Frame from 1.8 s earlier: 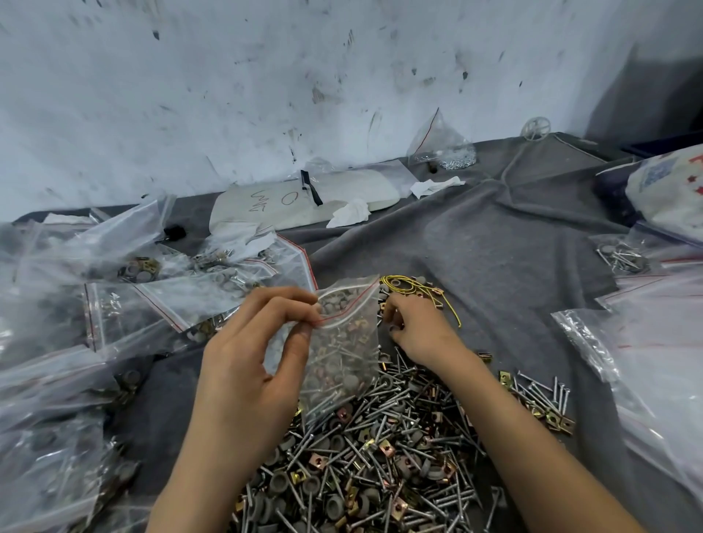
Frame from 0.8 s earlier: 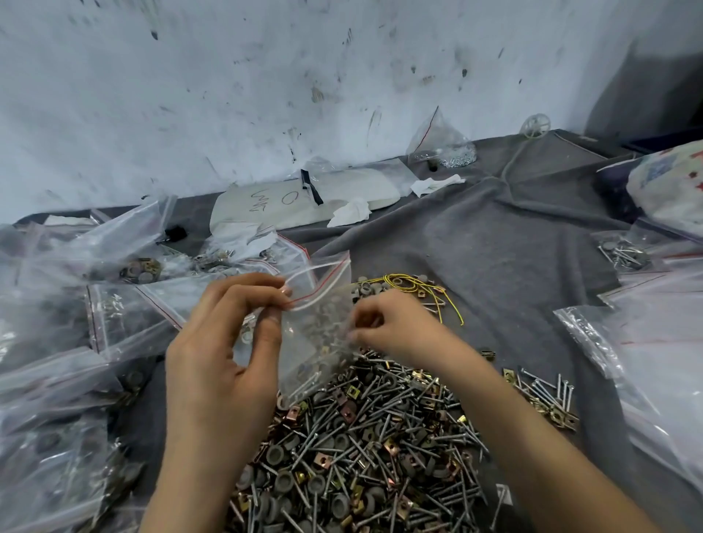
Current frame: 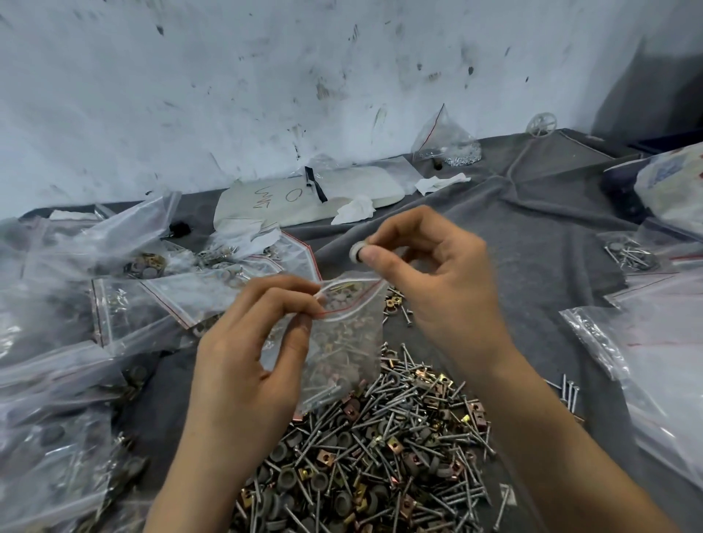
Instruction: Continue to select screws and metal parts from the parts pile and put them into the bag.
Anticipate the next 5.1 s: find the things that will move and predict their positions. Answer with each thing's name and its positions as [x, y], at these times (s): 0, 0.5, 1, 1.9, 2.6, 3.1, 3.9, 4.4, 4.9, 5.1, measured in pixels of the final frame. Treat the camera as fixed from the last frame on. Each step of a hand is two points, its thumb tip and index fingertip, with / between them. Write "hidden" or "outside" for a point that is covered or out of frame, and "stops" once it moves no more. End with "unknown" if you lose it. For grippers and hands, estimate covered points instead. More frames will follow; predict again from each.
clear zip bag with red stripe: [337, 342] [319, 332] [303, 331] [321, 333] [317, 332] [322, 335] [322, 332] [322, 332] [333, 339] [334, 341]
left hand: [308, 312]/[324, 313] [282, 306]/[301, 302] [261, 303]/[281, 300] [284, 308]/[305, 306] [279, 307]/[298, 304] [287, 308]/[305, 310] [282, 308]/[301, 307] [283, 307]/[304, 305] [296, 307]/[317, 310] [297, 307]/[315, 308]
right hand: [355, 253]/[370, 250] [354, 301]/[347, 300] [328, 360]/[337, 358] [363, 295]/[350, 294] [355, 345]/[349, 341] [363, 255]/[366, 245] [387, 348]/[377, 346] [390, 330]/[384, 327] [346, 271]/[349, 260] [355, 276]/[358, 269]

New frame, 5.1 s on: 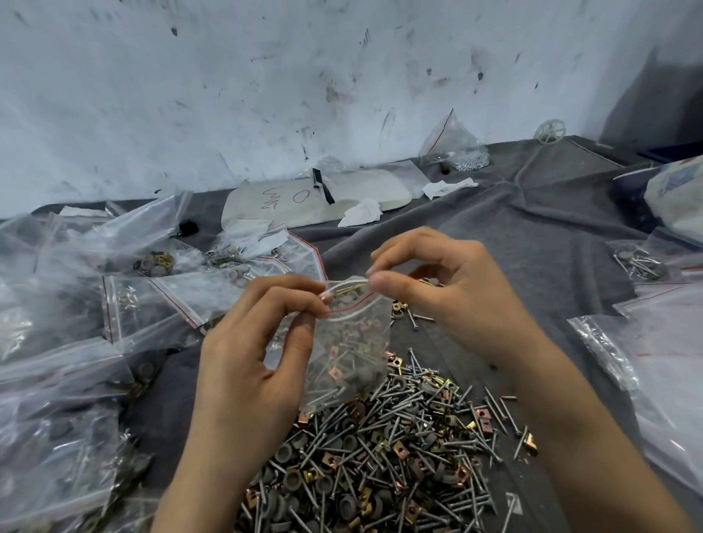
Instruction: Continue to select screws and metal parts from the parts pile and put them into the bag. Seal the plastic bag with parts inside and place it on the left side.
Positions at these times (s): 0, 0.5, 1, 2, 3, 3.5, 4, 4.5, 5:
clear zip bag with red stripe: [345, 344] [351, 339] [340, 342] [310, 342] [366, 369] [360, 365] [371, 370] [364, 367] [364, 368]
left hand: [308, 309]/[326, 311] [307, 309]/[325, 309] [297, 313]/[310, 307] [273, 305]/[272, 278] [360, 335]/[351, 254] [347, 322]/[342, 329] [359, 336]/[355, 338] [354, 333]/[350, 338] [349, 328]/[347, 336]
right hand: [367, 280]/[370, 273] [385, 293]/[390, 292] [404, 287]/[401, 289] [339, 316]/[338, 293] [371, 341]/[368, 329] [365, 337]/[370, 327] [360, 341]/[358, 333] [362, 337]/[358, 331] [355, 337]/[352, 329]

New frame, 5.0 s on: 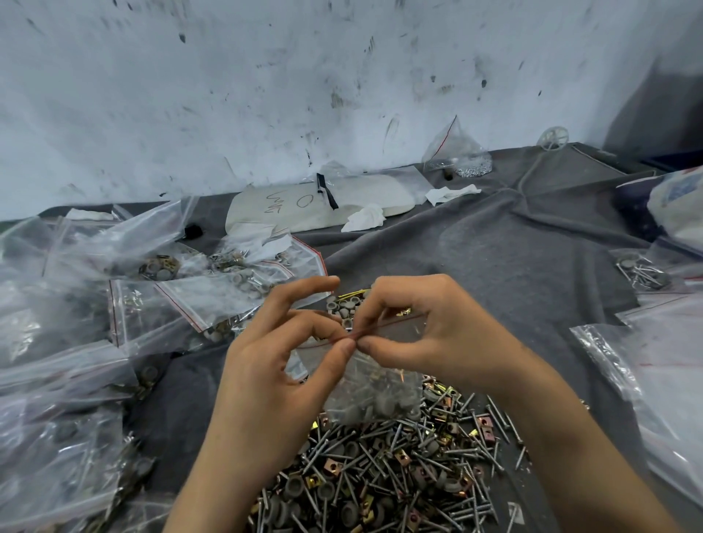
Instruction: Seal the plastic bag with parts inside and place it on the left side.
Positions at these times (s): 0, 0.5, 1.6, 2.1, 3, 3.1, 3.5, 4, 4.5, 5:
clear zip bag with red stripe: [368, 376] [356, 378] [353, 377] [358, 383] [355, 379] [354, 379] [356, 380] [361, 374] [390, 328] [181, 319]
left hand: [353, 337]/[351, 344] [355, 338]/[351, 341] [349, 340]/[345, 345] [356, 343]/[352, 349] [350, 335]/[350, 344] [348, 336]/[350, 341] [350, 338]/[349, 345] [340, 343]/[338, 352] [383, 384]/[397, 369] [274, 338]/[248, 308]
right hand: [358, 345]/[356, 337] [361, 347]/[370, 341] [367, 333]/[370, 331] [355, 346]/[355, 342] [358, 338]/[361, 335] [356, 339]/[361, 336] [351, 340]/[349, 336] [374, 335]/[393, 329] [434, 253]/[435, 277] [429, 252]/[414, 249]

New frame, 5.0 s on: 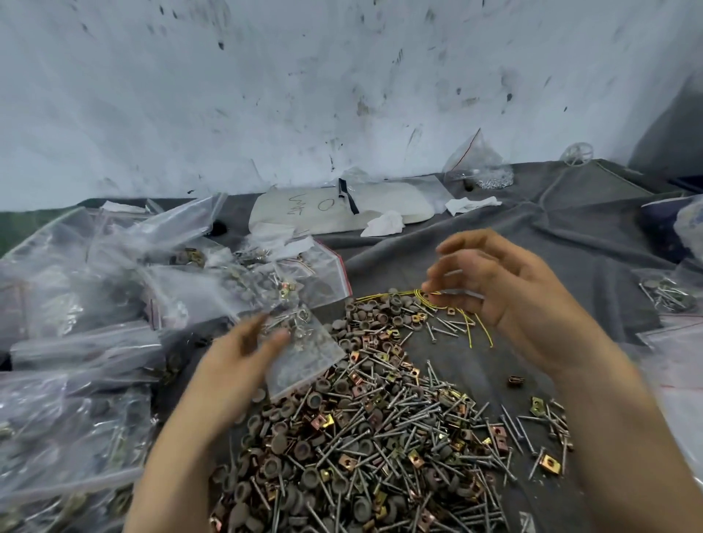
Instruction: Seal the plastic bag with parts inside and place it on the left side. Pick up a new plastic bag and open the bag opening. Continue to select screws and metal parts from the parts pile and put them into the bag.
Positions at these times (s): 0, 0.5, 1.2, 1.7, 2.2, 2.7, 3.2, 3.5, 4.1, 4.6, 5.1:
clear zip bag with red stripe: [214, 310] [203, 304] stops
clear zip bag with red stripe: hidden hidden [667, 385] [446, 323] [400, 340] [417, 376] [394, 380] [384, 343] [412, 364] [402, 347] [397, 344]
left hand: [300, 333]/[273, 304] [239, 318]/[201, 278] [416, 353]/[422, 310] [414, 344]/[437, 327] [403, 338]/[426, 342] [401, 355]/[394, 377] [419, 361]/[399, 388] [363, 344]/[368, 349] [384, 355]/[393, 362] [354, 323]/[369, 328] [357, 322]/[368, 325]
right hand: [456, 259]/[441, 256] [439, 319]/[430, 314] [595, 361]/[607, 341] [437, 292]/[447, 292] [395, 365]/[428, 350] [387, 338]/[378, 326] [410, 329]/[399, 313] [430, 358]/[426, 352] [434, 247]/[456, 241] [425, 334]/[428, 333] [425, 306]/[424, 306]

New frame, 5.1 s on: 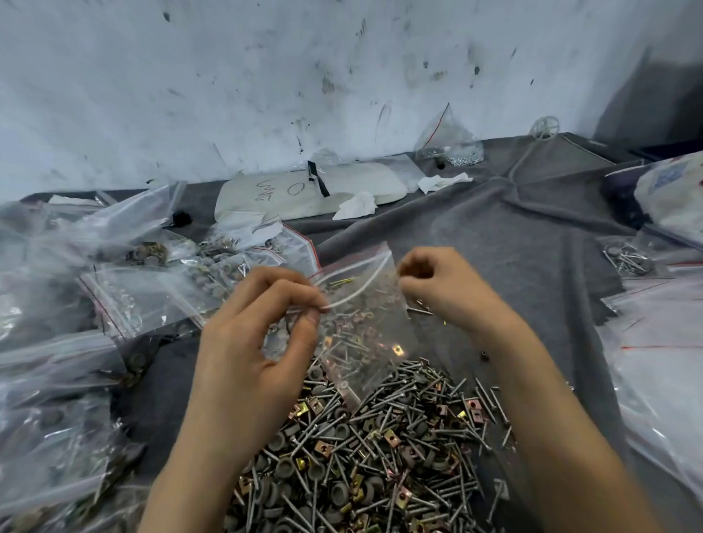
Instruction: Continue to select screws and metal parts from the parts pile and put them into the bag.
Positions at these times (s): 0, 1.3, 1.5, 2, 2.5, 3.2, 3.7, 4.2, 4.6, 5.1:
clear zip bag with red stripe: [360, 324] [334, 333] [335, 335] [360, 340] [361, 333] [340, 333] [346, 333] [349, 332] stops
left hand: [316, 303]/[330, 306] [292, 297]/[310, 297] [294, 297]/[312, 299] [331, 320]/[341, 328] [316, 306]/[330, 310] [301, 302]/[316, 308] [304, 305]/[319, 308] [307, 306]/[322, 309] [308, 306]/[322, 308] [311, 307]/[327, 311]
right hand: [396, 285]/[394, 285] [352, 346]/[357, 342] [356, 343]/[359, 346] [395, 221]/[397, 215] [385, 244]/[373, 246] [354, 334]/[355, 339] [366, 332]/[370, 325] [379, 337]/[374, 331] [377, 339]/[375, 331] [386, 265]/[370, 261]

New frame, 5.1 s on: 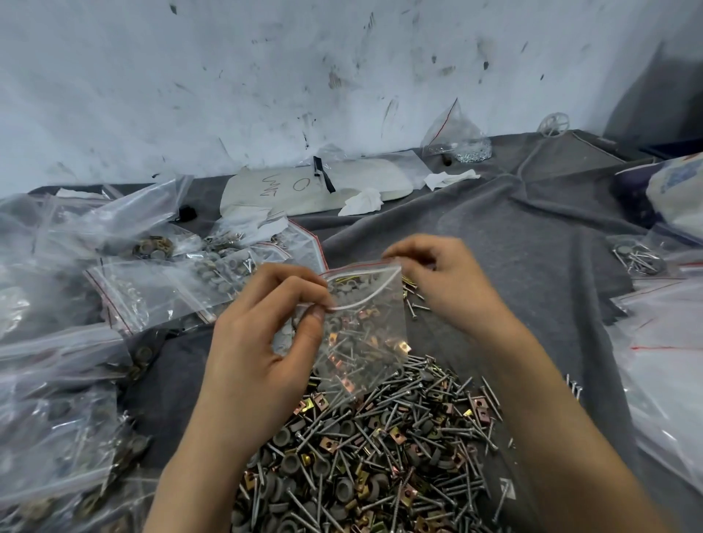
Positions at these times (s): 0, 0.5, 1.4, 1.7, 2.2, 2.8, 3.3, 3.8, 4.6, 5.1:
left hand: [319, 302]/[335, 307] [328, 302]/[346, 308] [308, 298]/[325, 302] [330, 304]/[345, 310] [332, 301]/[348, 307] [315, 298]/[330, 305] [334, 309]/[347, 314] [325, 304]/[342, 309] [322, 302]/[339, 306] [317, 300]/[331, 307]
right hand: [393, 261]/[378, 257] [383, 229]/[369, 225] [373, 296]/[370, 298] [390, 226]/[391, 222] [388, 226]/[380, 224] [369, 323]/[359, 327] [390, 242]/[394, 238] [393, 256]/[387, 258] [389, 332]/[384, 322] [398, 318]/[400, 313]

